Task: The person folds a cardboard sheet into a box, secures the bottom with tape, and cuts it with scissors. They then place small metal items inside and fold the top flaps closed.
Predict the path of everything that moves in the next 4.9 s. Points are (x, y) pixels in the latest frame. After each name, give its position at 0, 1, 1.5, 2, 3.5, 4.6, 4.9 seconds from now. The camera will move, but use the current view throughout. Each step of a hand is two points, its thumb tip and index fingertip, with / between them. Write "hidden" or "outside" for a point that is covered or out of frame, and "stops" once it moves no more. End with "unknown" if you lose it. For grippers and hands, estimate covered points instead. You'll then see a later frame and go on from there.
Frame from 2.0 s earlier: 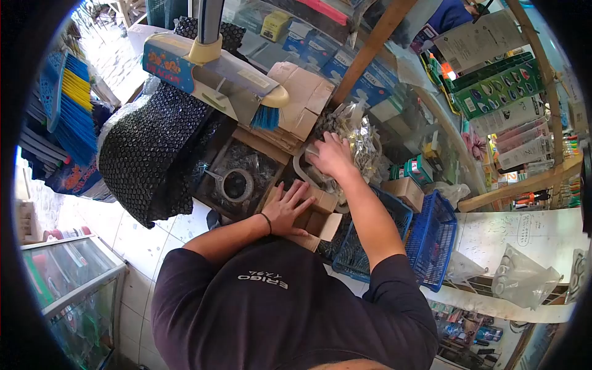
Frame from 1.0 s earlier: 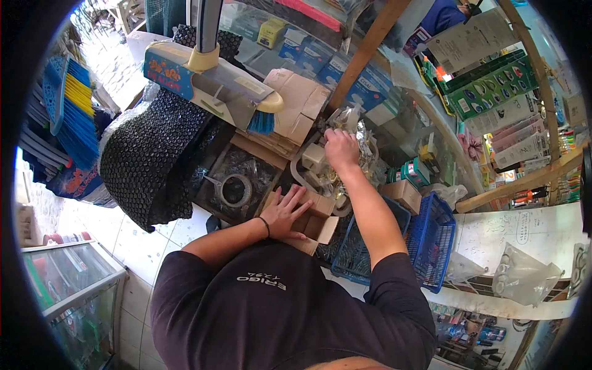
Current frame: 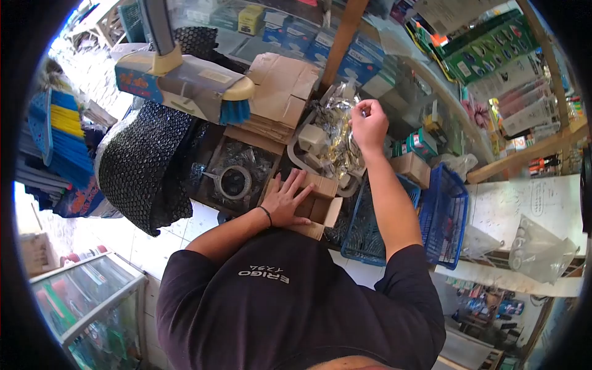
clear plastic packet of metal items: (354, 125) (348, 215) (329, 215) (321, 216) hidden (308, 205) (308, 205)
right hand: (355, 108)/(359, 107) (335, 248)/(334, 238) (329, 221)/(319, 228) (319, 212)/(323, 207) (310, 217)/(312, 212) (348, 262)/(347, 259) (334, 266)/(332, 264)

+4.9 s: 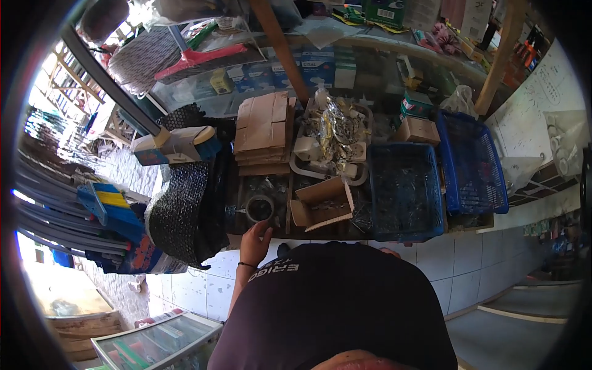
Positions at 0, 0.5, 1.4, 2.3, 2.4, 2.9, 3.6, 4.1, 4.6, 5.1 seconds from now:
left hand: (270, 231)/(266, 223) (262, 236)/(258, 230) (266, 238)/(261, 246) (289, 222)/(292, 209) (292, 224)/(292, 209) (307, 222)/(303, 207) (314, 227)/(310, 208) (311, 221)/(309, 202) (312, 218)/(304, 186) (316, 218)/(313, 191)
right hand: (373, 254)/(373, 253) (376, 264)/(376, 263) (387, 296)/(389, 294) (360, 247)/(355, 247) (359, 245)/(353, 245) (361, 212)/(359, 204) (345, 201)/(345, 199) (339, 200)/(341, 198) (340, 208)/(339, 195) (341, 205)/(347, 193)

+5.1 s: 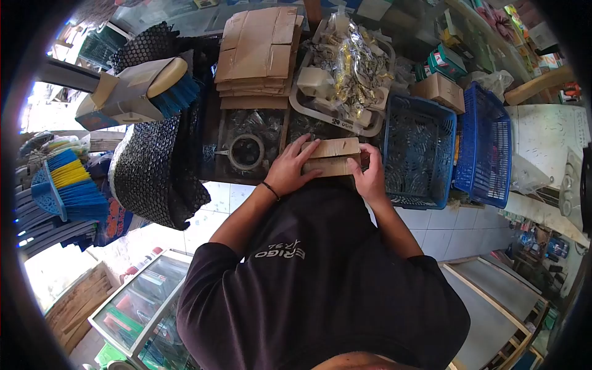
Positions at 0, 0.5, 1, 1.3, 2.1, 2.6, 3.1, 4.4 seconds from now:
small brown cardboard box: (330, 158) (330, 156) (328, 155) (334, 156) (329, 154) (335, 154) (334, 154) (314, 153)
left hand: (318, 173)/(318, 140) (323, 176)/(314, 135) (325, 177)/(313, 135) (340, 177)/(345, 137) (344, 170)/(345, 129) (344, 170)/(346, 130) (339, 173)/(332, 132) (287, 133)/(312, 133)
right hand: (350, 161)/(360, 147) (352, 160)/(352, 147) (354, 160)/(356, 144) (355, 160)/(358, 142) (369, 183)/(366, 171) (359, 169)/(362, 158) (344, 183)/(357, 156) (334, 170)/(355, 130)

